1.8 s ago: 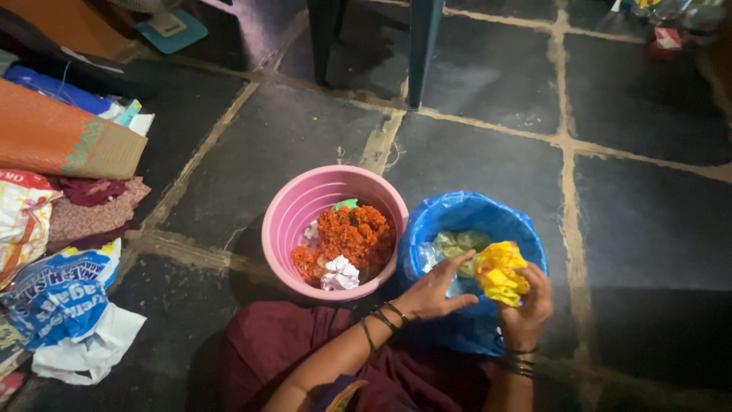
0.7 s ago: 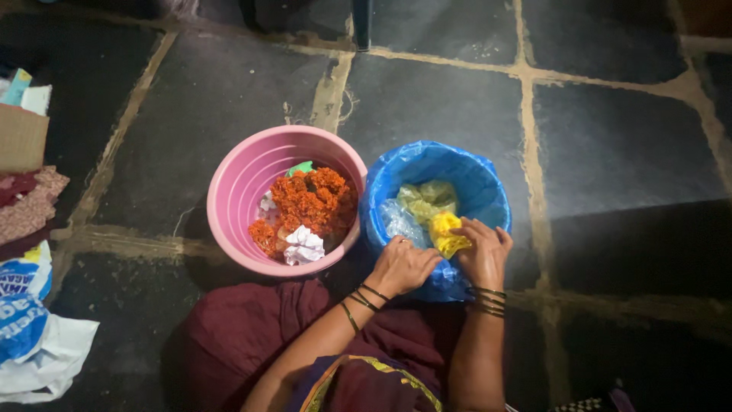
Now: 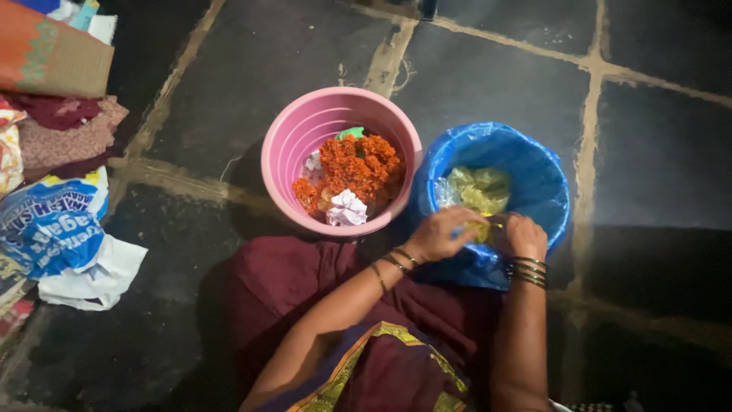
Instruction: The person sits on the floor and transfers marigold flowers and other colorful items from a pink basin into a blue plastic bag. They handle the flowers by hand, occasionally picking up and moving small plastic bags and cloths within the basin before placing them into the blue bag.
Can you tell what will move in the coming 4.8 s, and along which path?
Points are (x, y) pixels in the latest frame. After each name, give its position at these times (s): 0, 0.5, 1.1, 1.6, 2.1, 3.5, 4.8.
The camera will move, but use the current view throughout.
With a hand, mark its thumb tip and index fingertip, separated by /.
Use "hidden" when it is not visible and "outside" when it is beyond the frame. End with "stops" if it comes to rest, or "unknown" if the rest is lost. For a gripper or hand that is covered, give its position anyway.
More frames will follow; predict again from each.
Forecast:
bright yellow crumpled bag: (482, 227) (486, 219) (498, 232) stops
crumpled white paper ball: (347, 208) (360, 208) (363, 183) (400, 201) (378, 213) (508, 190) (519, 189)
large marigold bunch: (359, 167) (359, 167) (359, 167) (359, 167) (359, 167) (362, 165) (352, 147)
left hand: (477, 233)/(482, 223) (352, 203)/(348, 182) (336, 182)/(328, 173) (371, 198)/(369, 186) (367, 203)/(372, 194) (386, 168)/(381, 159) (297, 118)/(298, 95)
right hand: (496, 224)/(503, 222) (508, 210)/(508, 202) (480, 234)/(480, 227) (402, 225)/(417, 179) (380, 244)/(385, 197) (511, 207)/(515, 198) (392, 157)/(395, 140)

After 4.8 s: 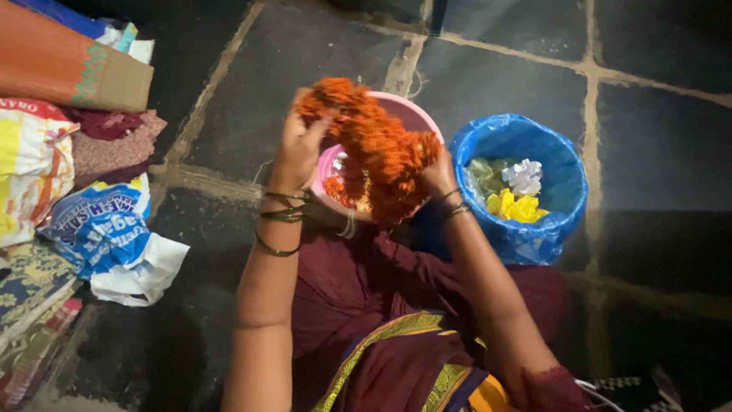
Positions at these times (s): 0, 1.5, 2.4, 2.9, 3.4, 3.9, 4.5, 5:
large marigold bunch: (374, 143) (413, 176) (421, 177) (443, 195) (505, 163) (487, 184) stops
green crumpled bag: (386, 137) (386, 137) (386, 137) (386, 137) (386, 137) (389, 145) (403, 152) (449, 153)
left hand: (331, 112)/(331, 91) (365, 160)/(377, 153) (405, 150)/(406, 144) (424, 151)/(432, 141) (357, 170)/(351, 170) (386, 177)/(365, 155) (383, 174)/(371, 152) (382, 166)/(373, 143)
right hand: (408, 154)/(411, 139) (430, 156)/(426, 151) (445, 167)/(437, 153) (458, 180)/(457, 164) (502, 175)/(529, 143) (503, 169)/(507, 164) (518, 168)/(521, 162) (484, 184)/(504, 157)

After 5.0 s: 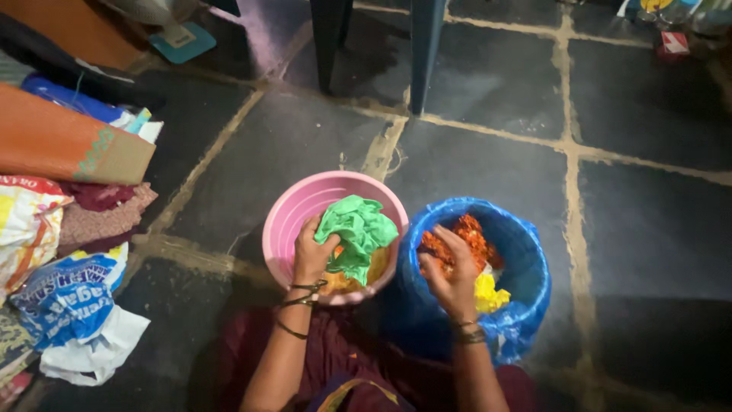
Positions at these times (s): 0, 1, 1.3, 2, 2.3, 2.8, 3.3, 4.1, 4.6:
green crumpled bag: (357, 233) (353, 226) (372, 231) (496, 246) (482, 246) (469, 255) stops
translucent yellow plastic bag: (379, 263) (379, 263) (379, 263) (379, 263) (379, 263) (379, 263) (362, 254) (321, 262) (320, 273)
left hand: (335, 236)/(328, 214) (343, 235)/(329, 212) (355, 243)/(359, 232) (450, 300)/(447, 284) (452, 300)/(447, 288) (359, 268)/(358, 257) (331, 274)/(329, 266) (309, 273)/(304, 244) (324, 285)/(314, 259)
right hand: (423, 258)/(440, 231) (361, 280)/(394, 241) (374, 277)/(380, 258) (496, 267)/(501, 236) (471, 282)/(482, 243) (471, 259)/(475, 237) (370, 266)/(362, 252) (330, 295)/(334, 280) (316, 303)/(316, 259)

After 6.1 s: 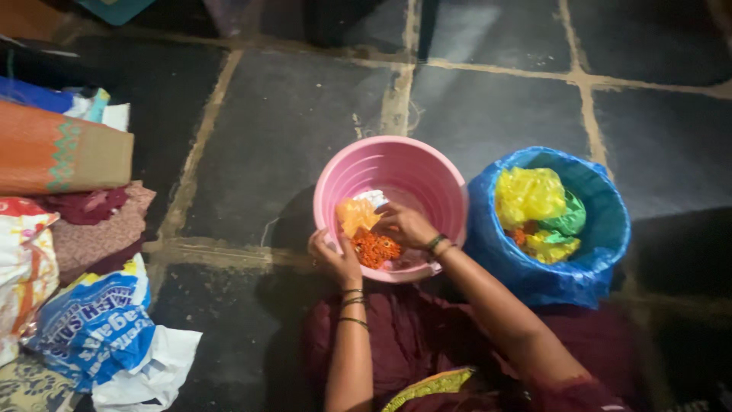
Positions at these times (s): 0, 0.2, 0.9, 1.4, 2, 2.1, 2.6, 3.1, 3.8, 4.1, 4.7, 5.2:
pale orange plastic bag: (356, 215) (356, 220) (385, 232) (557, 202) (554, 238) stops
small marigold bunch: (375, 247) (375, 247) (375, 247) (375, 247) (375, 247) (375, 247) (387, 250) (413, 185) (550, 184) (535, 189) (567, 197) (567, 197)
white and blue wrapper: (371, 199) (371, 199) (371, 199) (371, 199) (371, 199) (371, 199) (371, 199) (371, 199) (371, 199) (371, 199) (366, 207) (433, 175)
left hand: (341, 235)/(326, 232) (349, 235)/(332, 229) (379, 247)/(365, 228) (418, 255)/(413, 238) (358, 239)/(355, 237) (361, 239)/(357, 239) (362, 241)/(359, 239) (358, 241)/(353, 235) (353, 239)/(352, 239) (355, 239)/(353, 237) (359, 235)/(354, 231) (354, 238)/(337, 229)
right hand: (381, 234)/(375, 231) (378, 239)/(370, 233) (419, 252)/(422, 221) (542, 220)/(546, 207) (449, 224)/(451, 216) (401, 236)/(398, 233) (369, 252)/(374, 242) (437, 189)/(436, 165) (553, 197)/(549, 173) (540, 214)/(538, 192) (378, 231)/(361, 228) (452, 187)/(448, 183)

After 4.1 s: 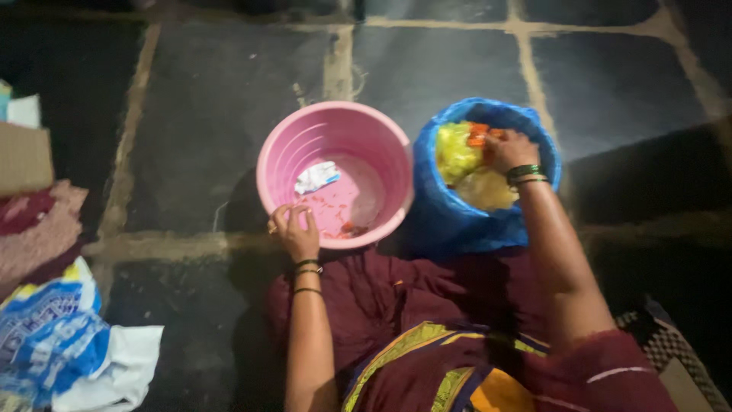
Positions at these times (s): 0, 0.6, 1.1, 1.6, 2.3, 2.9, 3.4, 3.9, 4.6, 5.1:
translucent yellow plastic bag: (456, 150) (456, 150) (456, 150) (456, 150) (456, 150) (456, 150) (456, 150) (456, 150) (472, 88) (501, 53)
pale orange plastic bag: (486, 190) (486, 190) (486, 190) (486, 190) (486, 190) (486, 190) (486, 190) (486, 190) (518, 138) (566, 111)
small marigold bunch: (482, 138) (512, 142) (512, 142) (512, 142) (512, 142) (512, 142) (512, 142) (512, 142) (514, 98) (554, 61)
white and blue wrapper: (317, 177) (319, 178) (378, 135) (449, 160) (473, 163) (473, 163) (473, 163) (473, 163) (475, 118) (513, 93)
small marigold scrap: (350, 229) (350, 229) (350, 229) (350, 229) (357, 232) (538, 148) hidden hidden hidden hidden
large blue plastic bag: (486, 174) (486, 174) (486, 174) (486, 174) (486, 174) (486, 174) (490, 168) (498, 168) (505, 153) (552, 129)
pink plastic basin: (335, 175) (340, 175) (337, 177) (343, 177) (349, 174) (350, 173) (344, 169) stops
left hand: (309, 212)/(306, 211) (312, 208)/(305, 204) (307, 211)/(288, 205) (307, 216)/(287, 209) (304, 226)/(301, 206) (320, 212)/(319, 201) (434, 161)/(416, 151) (430, 148)/(423, 158) (442, 104)/(435, 114) (463, 80)/(455, 99)
right hand: (489, 163)/(485, 141) (334, 201)/(317, 200) (399, 146)/(394, 142) (441, 164)/(442, 158) (355, 240)/(350, 237) (527, 149)/(534, 137) (547, 159)/(550, 164) (563, 151)/(566, 158) (618, 85)/(609, 97) outside/(712, 53)

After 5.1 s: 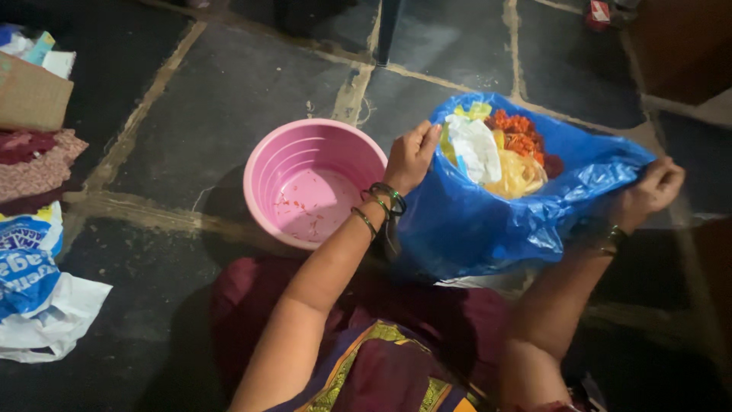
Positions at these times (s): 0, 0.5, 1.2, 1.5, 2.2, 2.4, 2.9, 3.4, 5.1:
green crumpled bag: hidden hidden (345, 146) (324, 169) (302, 167) (302, 167) (302, 167) hidden hidden
translucent yellow plastic bag: (471, 114) (398, 138) hidden hidden (330, 198) (330, 198) hidden hidden hidden
pale orange plastic bag: (516, 174) (422, 181) (357, 198) (338, 200) (300, 203) (300, 203) (300, 203) hidden hidden
small marigold bunch: (522, 137) (459, 125) (340, 162) (317, 212) hidden hidden hidden hidden hidden
white and blue wrapper: (474, 148) (379, 175) hidden hidden hidden hidden hidden hidden hidden
large blue plastic bag: (509, 192) (462, 180) (431, 183) (429, 186) (433, 193) (425, 190) (391, 178) (342, 158) (343, 110)
olive green plastic bag: hidden hidden hidden hidden hidden hidden (458, 184) (378, 141) hidden
left hand: (438, 129)/(430, 144) (348, 174)/(354, 176) (375, 224)/(332, 207) (363, 212)/(335, 209) (402, 220)/(367, 191) (379, 212)/(350, 191) (349, 195)/(337, 188) (284, 191)/(276, 184) (268, 167)/(272, 155)
right hand: (671, 159)/(655, 166) (590, 84)/(574, 104) (369, 91)/(377, 93) (361, 110)/(369, 111) (360, 124)/(365, 122) (410, 136)/(414, 118) (464, 147)/(478, 145) (405, 117)/(410, 90) unknown

